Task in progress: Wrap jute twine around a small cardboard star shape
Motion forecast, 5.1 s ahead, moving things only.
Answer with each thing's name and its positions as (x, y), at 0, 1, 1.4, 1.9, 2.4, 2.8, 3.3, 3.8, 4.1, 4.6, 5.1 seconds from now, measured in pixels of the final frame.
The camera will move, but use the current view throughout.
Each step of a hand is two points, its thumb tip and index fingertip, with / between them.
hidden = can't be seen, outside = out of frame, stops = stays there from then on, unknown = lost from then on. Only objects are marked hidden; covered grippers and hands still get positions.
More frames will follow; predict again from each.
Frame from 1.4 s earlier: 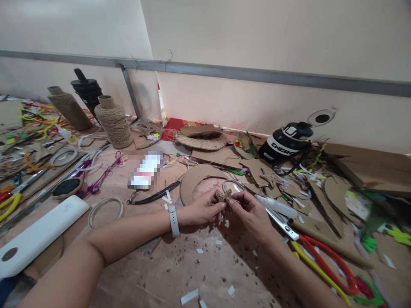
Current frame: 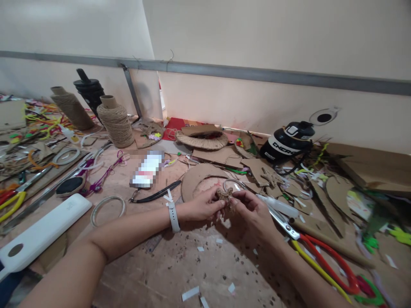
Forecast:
left hand: (233, 203)/(227, 202) (231, 200)/(224, 205) (229, 196)/(226, 200) (228, 198)/(228, 195) (230, 202)/(226, 199) (231, 200)/(227, 198) (230, 204)/(226, 198) (233, 203)/(229, 195) (232, 205)/(233, 197) (233, 200)/(226, 199) (231, 198)/(228, 198)
right hand: (230, 197)/(231, 198) (228, 199)/(228, 202) (228, 200)/(227, 195) (227, 200)/(228, 198) (229, 199)/(226, 199) (228, 199)/(225, 199) (227, 200)/(226, 199) (231, 195)/(230, 198) (230, 199)/(229, 193) (234, 194)/(233, 192) (235, 197)/(230, 188)

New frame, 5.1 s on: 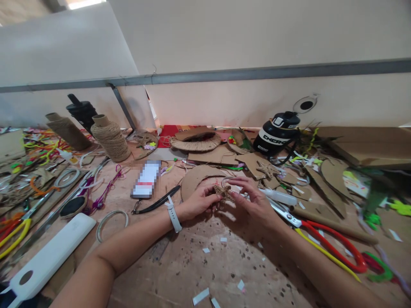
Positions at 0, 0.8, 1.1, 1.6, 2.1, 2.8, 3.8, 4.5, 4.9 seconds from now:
small twine-wrapped cardboard star: (223, 193) (223, 200) (224, 202) (223, 201) (225, 203) (225, 201) (224, 200) stops
left hand: (228, 195)/(226, 196) (229, 204)/(224, 206) (231, 204)/(223, 207) (235, 204)/(223, 211) (231, 211)/(228, 211) (232, 203)/(221, 219) (233, 209)/(224, 221) (233, 213)/(223, 225) (228, 201)/(224, 212)
right hand: (231, 194)/(227, 186) (228, 197)/(233, 203) (228, 197)/(232, 202) (227, 198)/(230, 201) (227, 199)/(232, 202) (229, 199)/(232, 205) (226, 200)/(232, 206) (230, 205)/(228, 206) (232, 207)/(222, 199)

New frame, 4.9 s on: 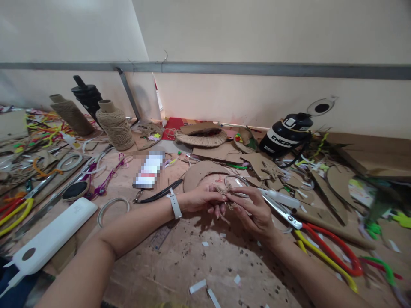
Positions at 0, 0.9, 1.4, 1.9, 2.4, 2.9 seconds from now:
small twine-wrapped cardboard star: (226, 199) (223, 199) (227, 190) stops
left hand: (232, 199)/(227, 208) (229, 192)/(229, 207) (234, 193)/(236, 195) (232, 194)/(235, 192) (231, 191)/(230, 202) (235, 195)/(229, 205)
right hand: (236, 204)/(226, 196) (236, 208)/(227, 197) (234, 193)/(231, 191) (232, 192)/(230, 191) stops

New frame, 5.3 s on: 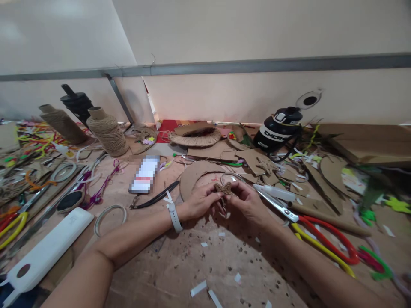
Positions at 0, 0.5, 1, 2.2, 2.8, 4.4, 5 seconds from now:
left hand: (228, 194)/(228, 193) (225, 190)/(229, 192) (228, 193)/(228, 194) (227, 188)/(230, 191) (224, 185)/(225, 190) (225, 187)/(223, 188) (232, 202)/(225, 198)

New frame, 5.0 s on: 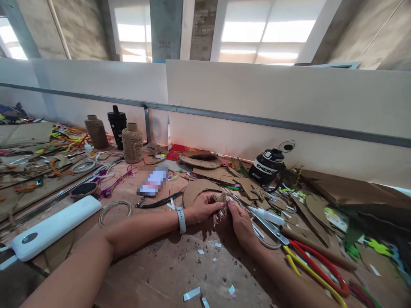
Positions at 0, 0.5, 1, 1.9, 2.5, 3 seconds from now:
small twine-wrapped cardboard star: (222, 204) (223, 205) (222, 202) (224, 205) (224, 207) (229, 213)
left hand: (230, 205)/(223, 209) (225, 196)/(224, 207) (216, 188)/(221, 207) (224, 196)/(221, 208) (229, 205)/(224, 212) (229, 211)/(222, 217)

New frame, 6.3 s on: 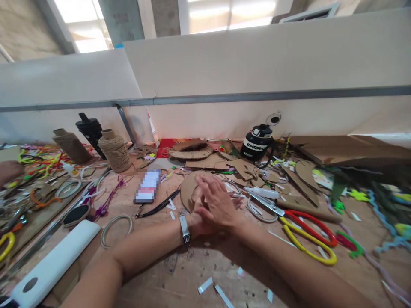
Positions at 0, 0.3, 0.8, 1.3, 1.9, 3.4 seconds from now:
small twine-wrapped cardboard star: hidden hidden (215, 203) (208, 192) (198, 205) hidden
left hand: (213, 186)/(229, 188) (198, 211)/(208, 177) (205, 177)/(228, 183) (198, 168)/(216, 170) (198, 187)/(203, 184) unknown
right hand: (193, 209)/(194, 178) (194, 223)/(193, 186) (255, 157)/(239, 149) (234, 161)/(224, 161) (201, 212)/(207, 219) (170, 260)/(164, 211)

